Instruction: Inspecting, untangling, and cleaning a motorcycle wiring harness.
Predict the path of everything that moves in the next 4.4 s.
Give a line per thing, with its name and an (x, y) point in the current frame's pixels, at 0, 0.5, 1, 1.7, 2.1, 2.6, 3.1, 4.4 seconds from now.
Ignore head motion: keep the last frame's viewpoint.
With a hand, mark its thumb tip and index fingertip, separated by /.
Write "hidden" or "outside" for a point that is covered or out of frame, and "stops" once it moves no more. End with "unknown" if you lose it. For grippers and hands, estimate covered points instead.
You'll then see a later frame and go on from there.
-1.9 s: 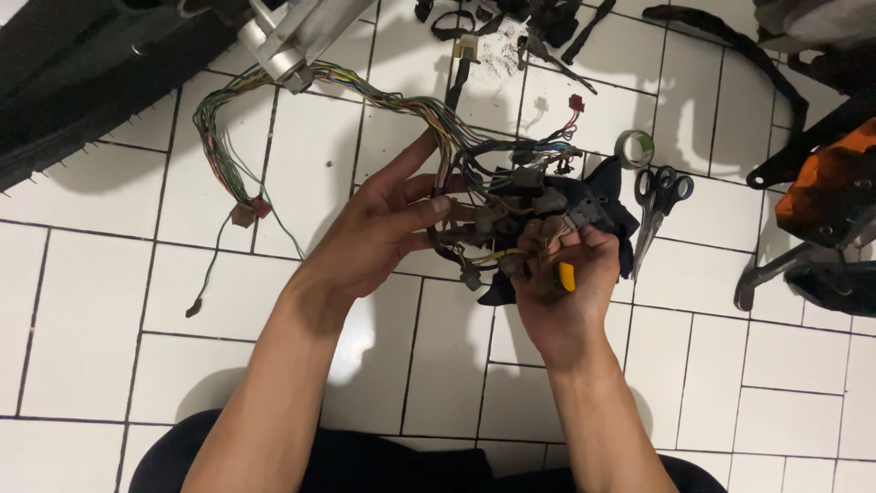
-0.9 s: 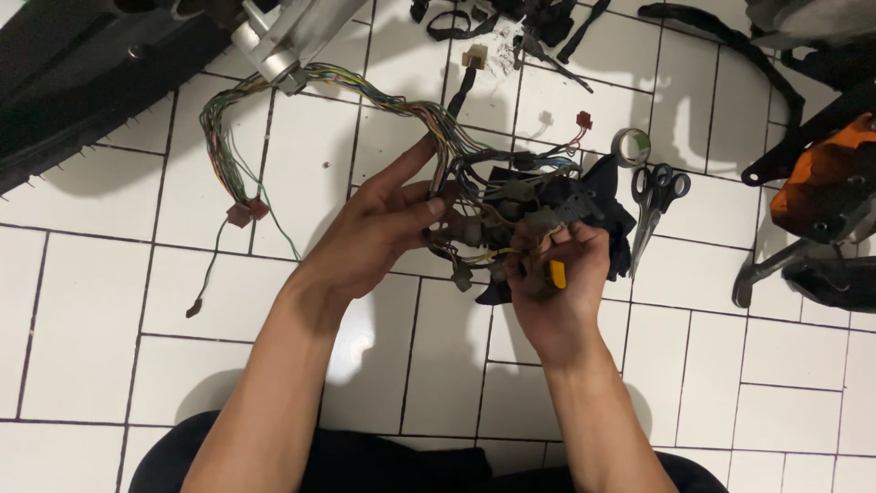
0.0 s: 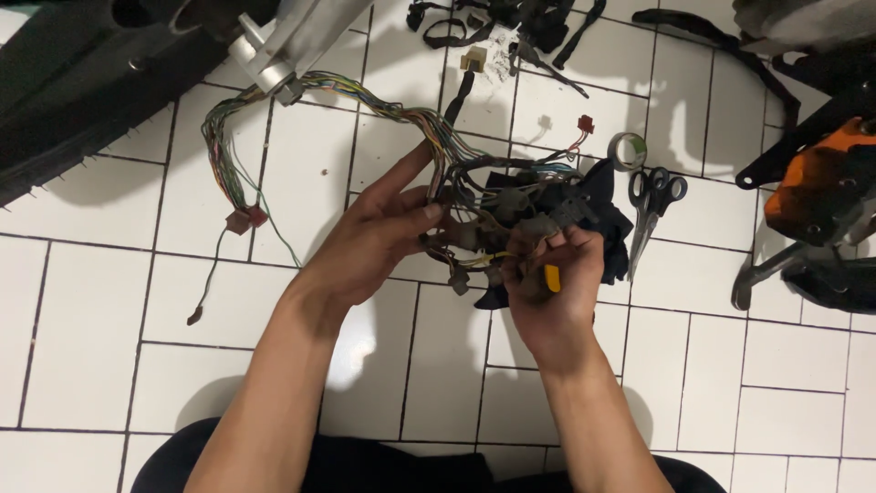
multicolored wiring harness: (449, 156) (439, 188) (461, 220) (465, 229) (461, 222) (457, 218) (457, 222) (443, 235)
left hand: (434, 213)/(433, 145) (421, 186)/(439, 150) (463, 239)/(472, 231) (478, 273)/(491, 257) (482, 246)/(495, 234) (479, 241)/(492, 229) (474, 239)/(484, 234) (468, 266)/(477, 254)
right hand: (571, 230)/(545, 230) (566, 226)/(545, 233) (561, 232)/(546, 227) (543, 234)/(569, 191) (533, 254)/(560, 230) (555, 239)/(586, 211) (552, 254)/(570, 221) (521, 239)/(524, 198)

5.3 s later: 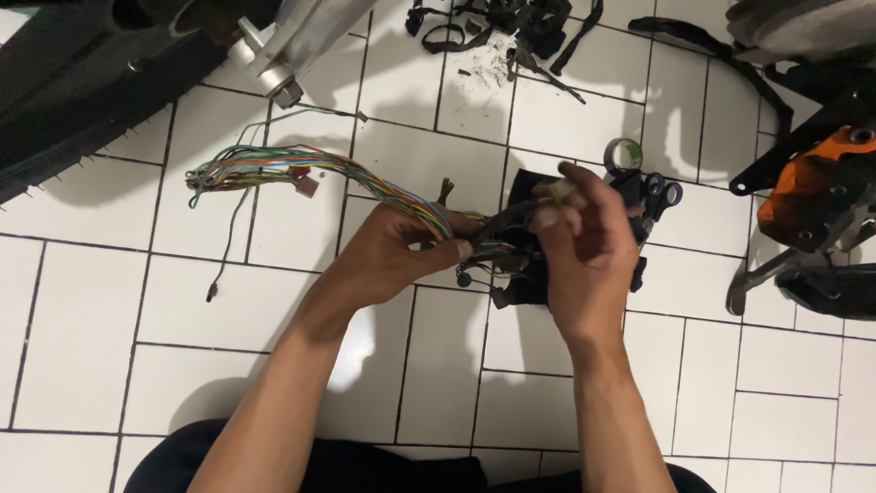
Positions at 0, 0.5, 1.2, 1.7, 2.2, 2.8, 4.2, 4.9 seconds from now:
multicolored wiring harness: (438, 223) (446, 229) (442, 228) (428, 216) (430, 219) (430, 218) (472, 251) (464, 241)
left hand: (465, 251)/(477, 231) (472, 263)/(481, 245) (471, 260)/(483, 242) (463, 240)/(468, 228) (466, 247)/(476, 228) (463, 247)/(474, 225) (506, 300)/(502, 275) (500, 283)/(504, 251)
right hand: (548, 219)/(566, 166) (558, 207)/(564, 161) (556, 209)/(560, 168) (540, 222)/(566, 189) (544, 206)/(556, 166) (544, 216)/(559, 178) (564, 200)/(554, 172) (561, 203)/(565, 179)

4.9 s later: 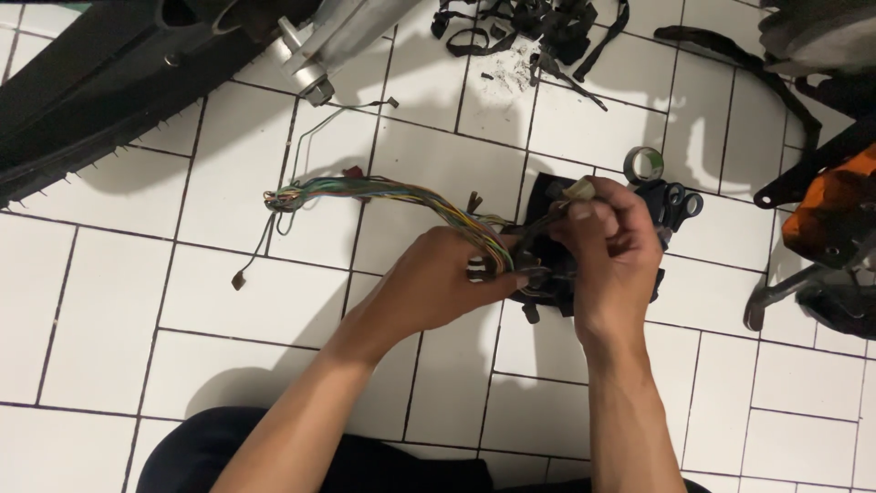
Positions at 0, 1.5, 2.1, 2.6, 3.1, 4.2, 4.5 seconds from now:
multicolored wiring harness: (486, 244) (417, 189) (405, 190) (411, 192) (412, 193) (402, 182) (383, 165)
left hand: (521, 285)/(526, 254) (403, 148)/(417, 158) (451, 198)/(413, 152) (456, 192)/(409, 160) (458, 193)/(413, 159) (446, 180)/(402, 152) (422, 165)/(385, 134)
right hand: (584, 209)/(588, 186) (572, 206)/(571, 170) (588, 209)/(613, 189) (620, 227)/(649, 215) (605, 212)/(622, 178) (637, 197)/(620, 185) (526, 250)/(523, 203)

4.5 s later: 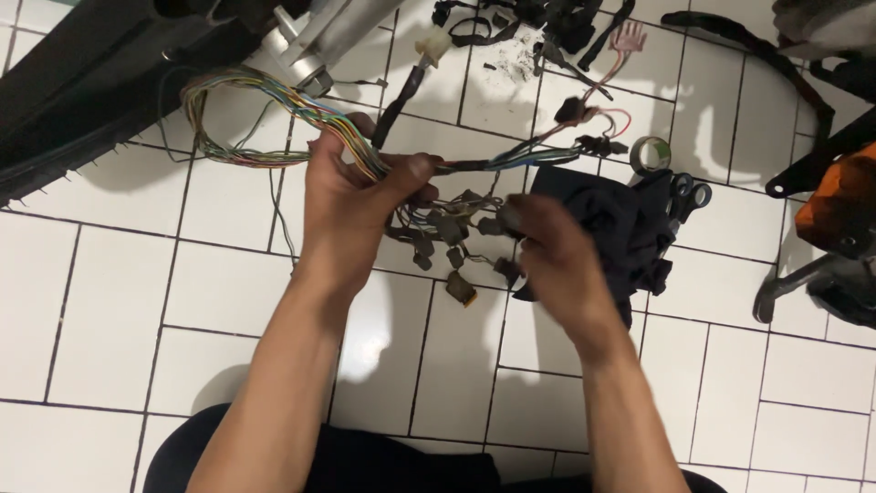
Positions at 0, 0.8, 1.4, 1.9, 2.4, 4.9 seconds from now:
multicolored wiring harness: (383, 164) (376, 138) (414, 103) stops
dark navy cloth: (609, 226) (609, 226) (622, 242) (638, 262) (622, 298) hidden
left hand: (420, 162)/(383, 132) (402, 146)/(365, 120) (397, 153)/(367, 104) (408, 179)/(515, 172) (554, 293)/(570, 266) (293, 346)/(323, 336)
right hand: (527, 247)/(524, 199) (497, 271)/(486, 246) (524, 241)/(543, 202) (625, 261)/(645, 226) (600, 248)/(628, 240) unknown

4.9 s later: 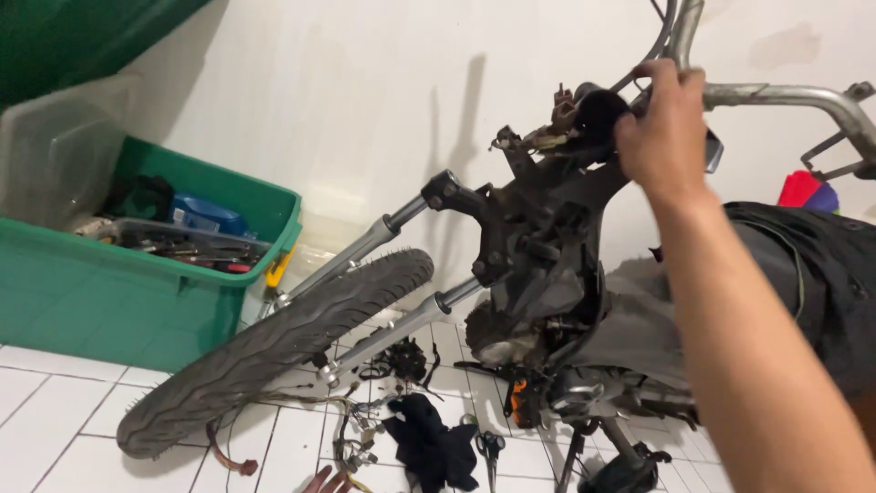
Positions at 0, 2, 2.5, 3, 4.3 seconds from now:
dark navy cloth: (431, 442) (431, 442) (431, 442) (431, 442) (475, 363)
left hand: (319, 464)/(334, 458) (302, 445)/(319, 433) (307, 436)/(323, 426) (316, 430)/(330, 419) (457, 357)/(478, 358)

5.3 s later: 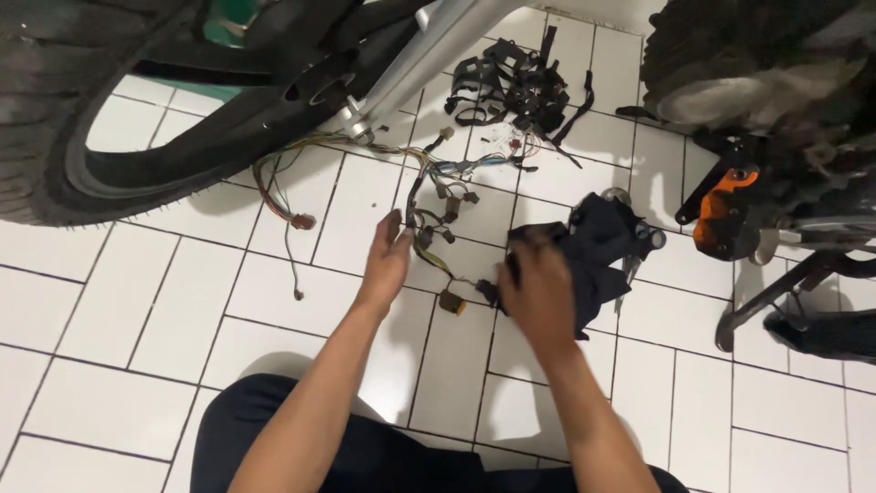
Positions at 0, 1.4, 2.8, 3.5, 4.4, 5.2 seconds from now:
multicolored wiring harness: (424, 167) (391, 153) (421, 145) (395, 149) stops
dark navy cloth: (582, 257) (580, 233) stops
left hand: (408, 233)/(398, 213) (419, 226)/(417, 199) (420, 229)/(417, 205) (433, 230)/(430, 203) (441, 236)/(440, 208) (439, 238)/(439, 210)
right hand: (506, 267)/(531, 237) (517, 241)/(528, 211) (505, 255)/(507, 232) (486, 245)/(492, 226) (486, 231)/(487, 224) (478, 239)/(474, 230)

